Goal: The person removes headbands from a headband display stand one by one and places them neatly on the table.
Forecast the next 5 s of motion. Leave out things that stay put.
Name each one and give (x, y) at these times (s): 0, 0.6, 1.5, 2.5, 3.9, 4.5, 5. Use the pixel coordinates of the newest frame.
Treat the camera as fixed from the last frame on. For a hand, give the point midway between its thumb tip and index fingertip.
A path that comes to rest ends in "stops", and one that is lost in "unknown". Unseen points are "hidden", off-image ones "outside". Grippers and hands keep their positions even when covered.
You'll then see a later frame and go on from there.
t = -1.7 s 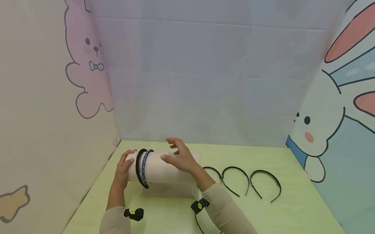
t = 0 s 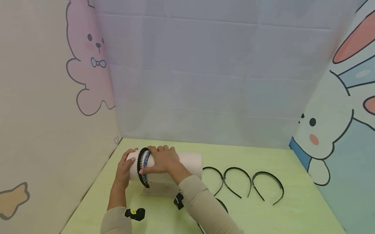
blue patterned headband: (145, 164) (146, 164) (160, 165) (174, 166) (185, 165) (190, 165) (194, 166)
right hand: (143, 159) (144, 159) (159, 160) (170, 162) (183, 161) (188, 160) (192, 158)

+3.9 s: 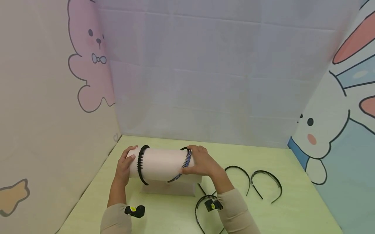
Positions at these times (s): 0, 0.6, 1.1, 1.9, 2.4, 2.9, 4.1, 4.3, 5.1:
blue patterned headband: (186, 163) (191, 163) (194, 164) (196, 164) (201, 165) (205, 166) (212, 178) (213, 181) (223, 191)
right hand: (183, 159) (189, 158) (193, 156) (194, 159) (199, 159) (202, 160) (212, 171) (215, 174) (225, 182)

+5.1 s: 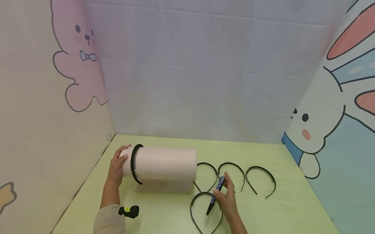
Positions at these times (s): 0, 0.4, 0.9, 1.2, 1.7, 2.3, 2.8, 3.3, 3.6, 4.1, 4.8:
blue patterned headband: (217, 189) (220, 194) (227, 197) (228, 200) (230, 204) (235, 207) (238, 207) stops
right hand: (220, 180) (222, 184) (227, 187) (229, 189) (228, 195) (234, 197) (237, 197) (236, 197) (235, 196) (235, 191) (223, 180)

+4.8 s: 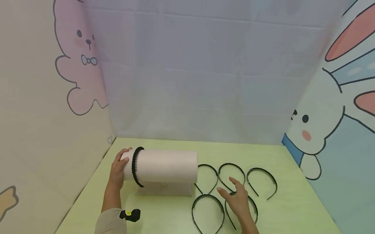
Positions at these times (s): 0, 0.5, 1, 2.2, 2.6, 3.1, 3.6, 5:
right hand: (223, 182) (215, 178) (205, 174) (178, 168) (173, 162) (164, 158) (151, 153) (131, 155)

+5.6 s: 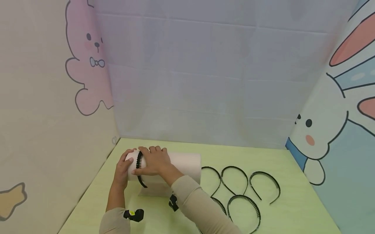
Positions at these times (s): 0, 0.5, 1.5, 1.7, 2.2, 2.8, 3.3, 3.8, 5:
black toothed headband: (139, 167) (141, 167) (147, 167) (149, 166) (151, 166) (154, 167) (158, 166) (166, 166) (170, 165)
right hand: (134, 160) (138, 160) (146, 159) (149, 159) unknown

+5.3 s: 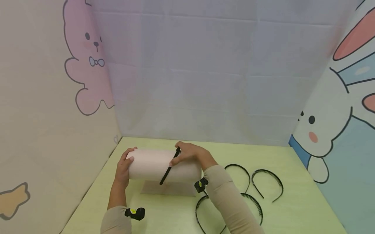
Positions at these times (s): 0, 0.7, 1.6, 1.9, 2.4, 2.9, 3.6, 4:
black toothed headband: (171, 164) (172, 165) (176, 165) (178, 164) (181, 165) (184, 165) (190, 165) (193, 165)
right hand: (171, 154) (171, 157) (173, 159) (174, 159) (176, 160) (179, 160) (186, 160) (189, 161)

